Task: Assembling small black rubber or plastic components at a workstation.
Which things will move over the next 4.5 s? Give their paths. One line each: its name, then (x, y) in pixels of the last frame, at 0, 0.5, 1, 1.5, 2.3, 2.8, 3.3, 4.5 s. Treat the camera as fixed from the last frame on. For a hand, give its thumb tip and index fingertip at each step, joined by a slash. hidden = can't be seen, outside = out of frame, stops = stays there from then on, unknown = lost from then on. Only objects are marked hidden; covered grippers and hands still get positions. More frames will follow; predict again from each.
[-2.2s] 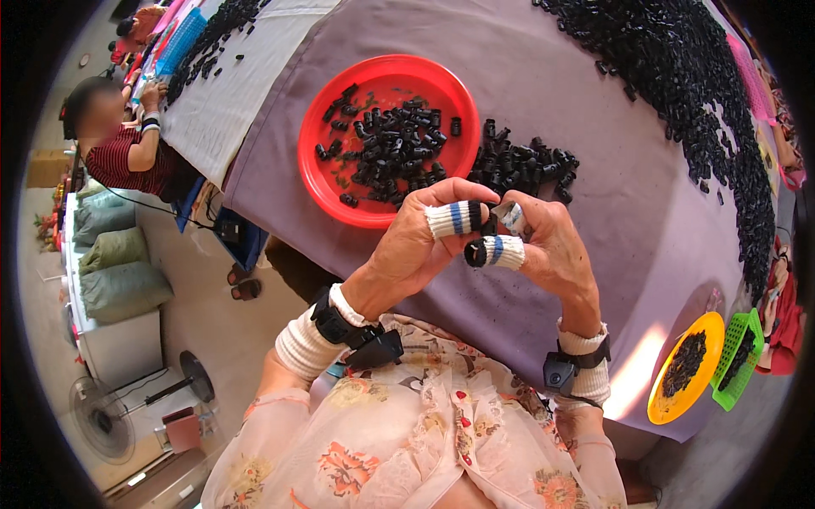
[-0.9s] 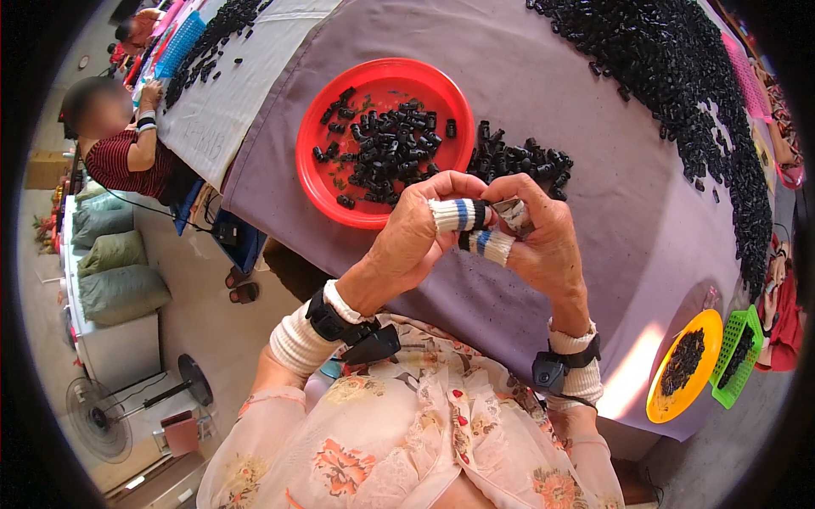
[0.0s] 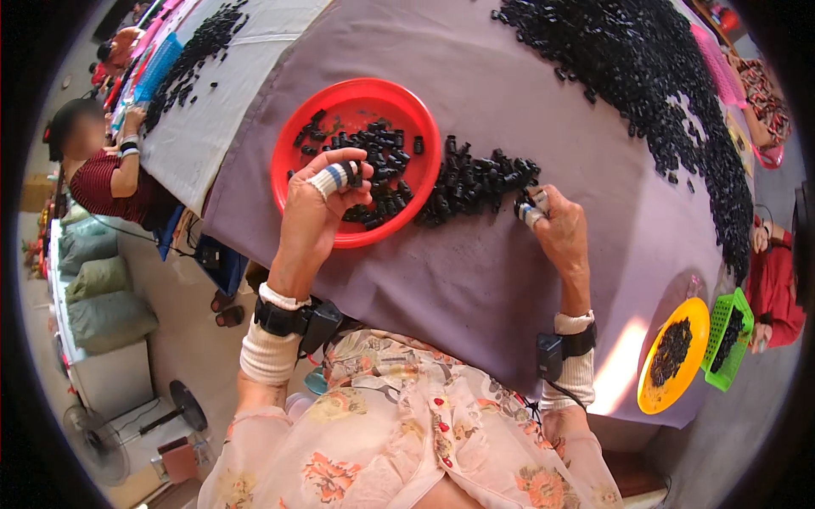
small tape-wrapped trimming blade: (539, 200) (541, 214) (535, 206) (498, 207) (481, 214) (495, 212) (492, 220) (482, 217)
small black rubber part: hidden (523, 211) (503, 202) (470, 215) (450, 211) (458, 208) (459, 213) (464, 220)
left hand: (346, 163)/(362, 152) (344, 159)/(360, 144) (333, 143)/(340, 122) (456, 217)/(462, 194) (425, 194)/(454, 186) (429, 193)/(448, 182) (437, 195)/(456, 184) (446, 205)/(462, 194)
right hand: (532, 207)/(535, 196) (533, 222)/(534, 210) (506, 213)/(505, 207) (471, 214)/(470, 218) (443, 246)/(473, 232) (454, 233)/(475, 223) (462, 234)/(470, 216) (448, 250)/(480, 236)

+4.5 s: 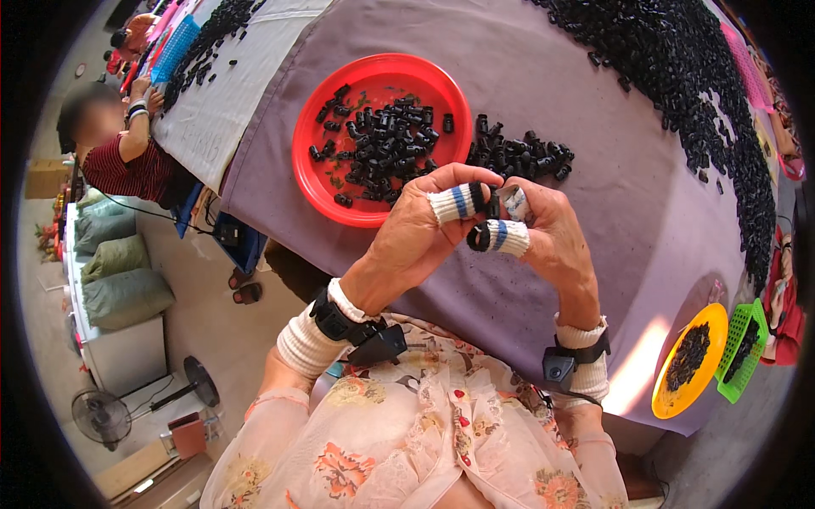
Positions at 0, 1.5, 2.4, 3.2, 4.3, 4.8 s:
small tape-wrapped trimming blade: (513, 201) (510, 201) (502, 209) (497, 213) (515, 207) (518, 205)
small black rubber part: (494, 204) (486, 203) (484, 213) (479, 219) (492, 205) (493, 206)
left hand: (476, 186)/(493, 176) (464, 184)/(489, 174) (469, 189)/(483, 181) (467, 198)/(483, 189) (473, 191)/(485, 173) (473, 194)/(485, 178)
right hand: (476, 234)/(509, 221) (471, 235)/(500, 226) (465, 243)/(496, 229) (460, 244)/(485, 229) (478, 229)/(489, 192) (478, 230)/(492, 192)

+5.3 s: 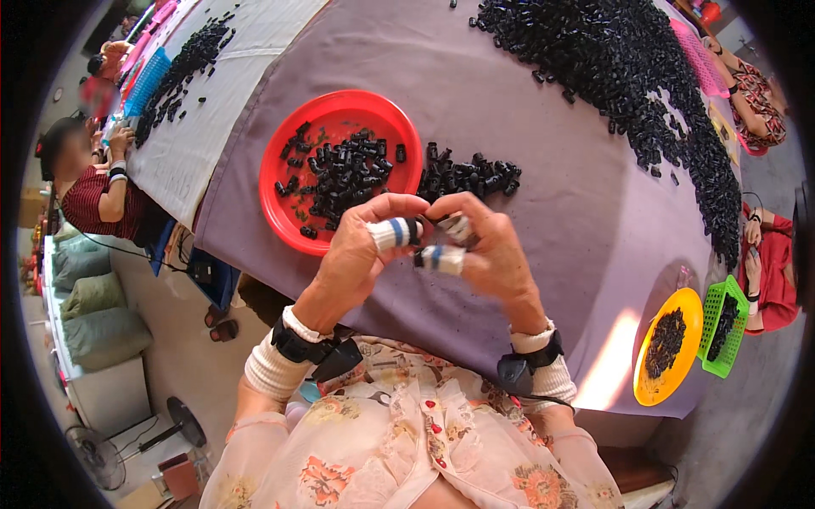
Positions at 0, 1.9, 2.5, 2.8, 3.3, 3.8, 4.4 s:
small tape-wrapped trimming blade: (456, 228) (495, 231) (511, 213) (494, 219) (495, 227) (478, 236) (487, 232)
small black rubber part: hidden (468, 231) (441, 210) stops
left hand: (408, 218)/(420, 204) (449, 216)/(468, 221) (416, 206)/(446, 191) (406, 202)/(434, 186) (413, 204)/(435, 190) (415, 203)/(431, 184) (420, 205)/(431, 190)
right hand: (426, 250)/(436, 217) (481, 242)/(482, 223) (476, 231)/(479, 211) (455, 234)/(461, 216) (450, 248)/(460, 219) (455, 245)/(450, 199) (460, 243)/(459, 193)

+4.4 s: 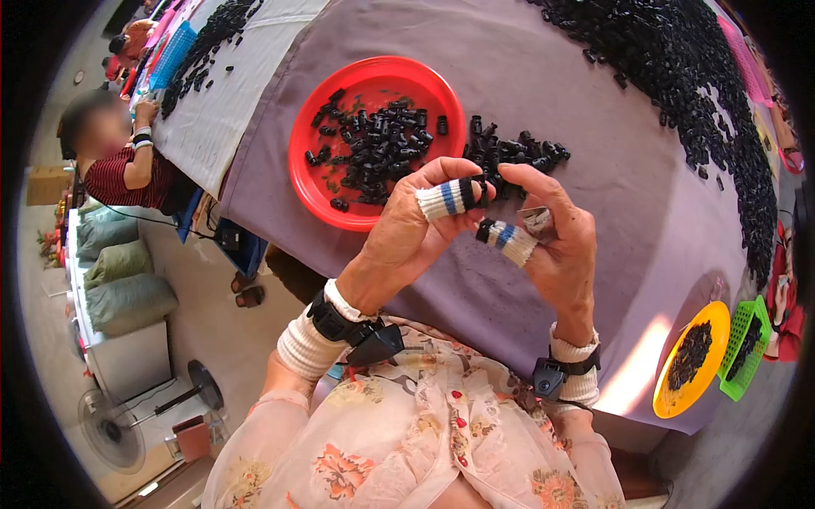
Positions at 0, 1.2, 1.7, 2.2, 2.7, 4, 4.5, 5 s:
small tape-wrapped trimming blade: (535, 220) (524, 205) (512, 204) (507, 209) (517, 204) (508, 205) (505, 207) (530, 193)
small black rubber part: (481, 191) (495, 206) (495, 206) (490, 209) (490, 206) (486, 209) (486, 211) (480, 196)
left hand: (463, 184)/(476, 168) (474, 195)/(495, 180) (471, 192)/(493, 179) (471, 194)/(492, 183) (469, 196)/(492, 177) (469, 196)/(485, 182) (467, 196)/(486, 184) (453, 187)/(479, 166)
right hand: (504, 229)/(507, 174) (485, 234)/(511, 219) (479, 235)/(504, 223) (473, 238)/(498, 228) (479, 236)/(508, 222) (472, 239)/(508, 220) (471, 240)/(499, 223) (475, 225)/(498, 197)

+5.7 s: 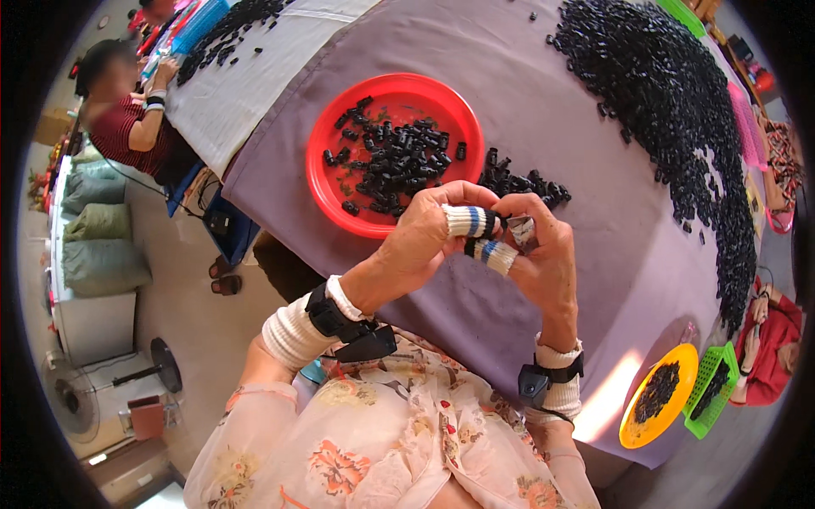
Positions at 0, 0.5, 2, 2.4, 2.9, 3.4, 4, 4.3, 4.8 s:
small tape-wrapped trimming blade: (521, 229) (527, 223) (533, 193) (539, 194) (549, 210) (529, 195) (556, 206) (597, 228) (572, 197)
left hand: (486, 212)/(495, 200) (472, 204)/(496, 192) (448, 190)/(461, 174) (511, 239)/(518, 219) (505, 255)/(509, 245) (502, 266)/(506, 255) (504, 262)/(508, 256) (488, 234)/(491, 236) (470, 200)/(488, 218)
right hand: (482, 245)/(498, 213) (480, 240)/(503, 207) (506, 206)/(505, 210) (518, 195)/(512, 201) (512, 201)/(530, 207) (512, 206)/(512, 208) (539, 208)/(540, 205) (579, 222)/(581, 223) (566, 203)/(567, 193)

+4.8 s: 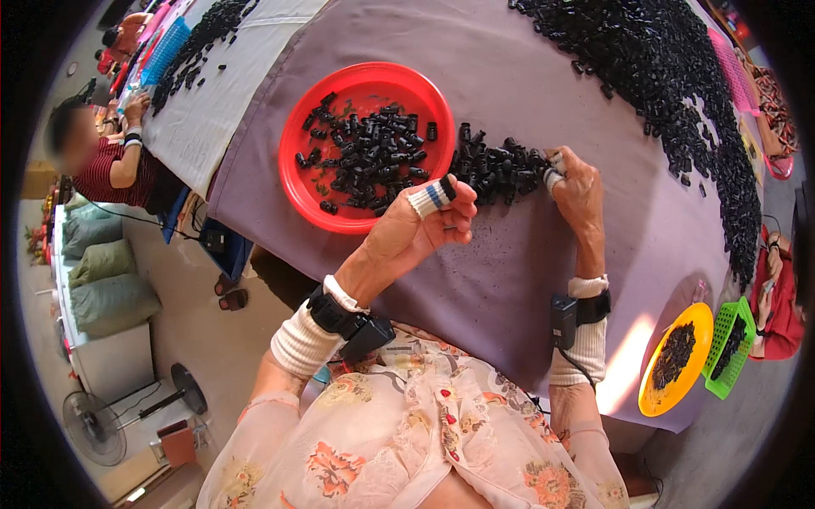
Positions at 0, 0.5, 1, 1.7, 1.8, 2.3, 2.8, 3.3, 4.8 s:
small tape-wrapped trimming blade: (556, 162) (531, 215) (513, 220) (524, 198) (539, 185) (498, 209) (490, 211) (502, 206) (490, 210)
small black rubber part: hidden (504, 215) (480, 223) (482, 220) (475, 213) (464, 208) (460, 211) (466, 213) (468, 210)
left hand: (441, 181)/(463, 197) (444, 192)/(467, 205) (458, 208)/(477, 210) (458, 211)/(482, 201) (454, 206)/(480, 197) (441, 198)/(471, 188) (436, 198)/(463, 189) (442, 197)/(464, 184) (446, 199)/(468, 185)
right hand: (551, 169)/(550, 158) (511, 226)/(513, 210) (492, 234)/(489, 207) (489, 212)/(495, 203) (501, 199)/(505, 200) (472, 222)/(494, 221) (454, 245)/(481, 223) (464, 222)/(480, 217) (454, 239)/(468, 224)

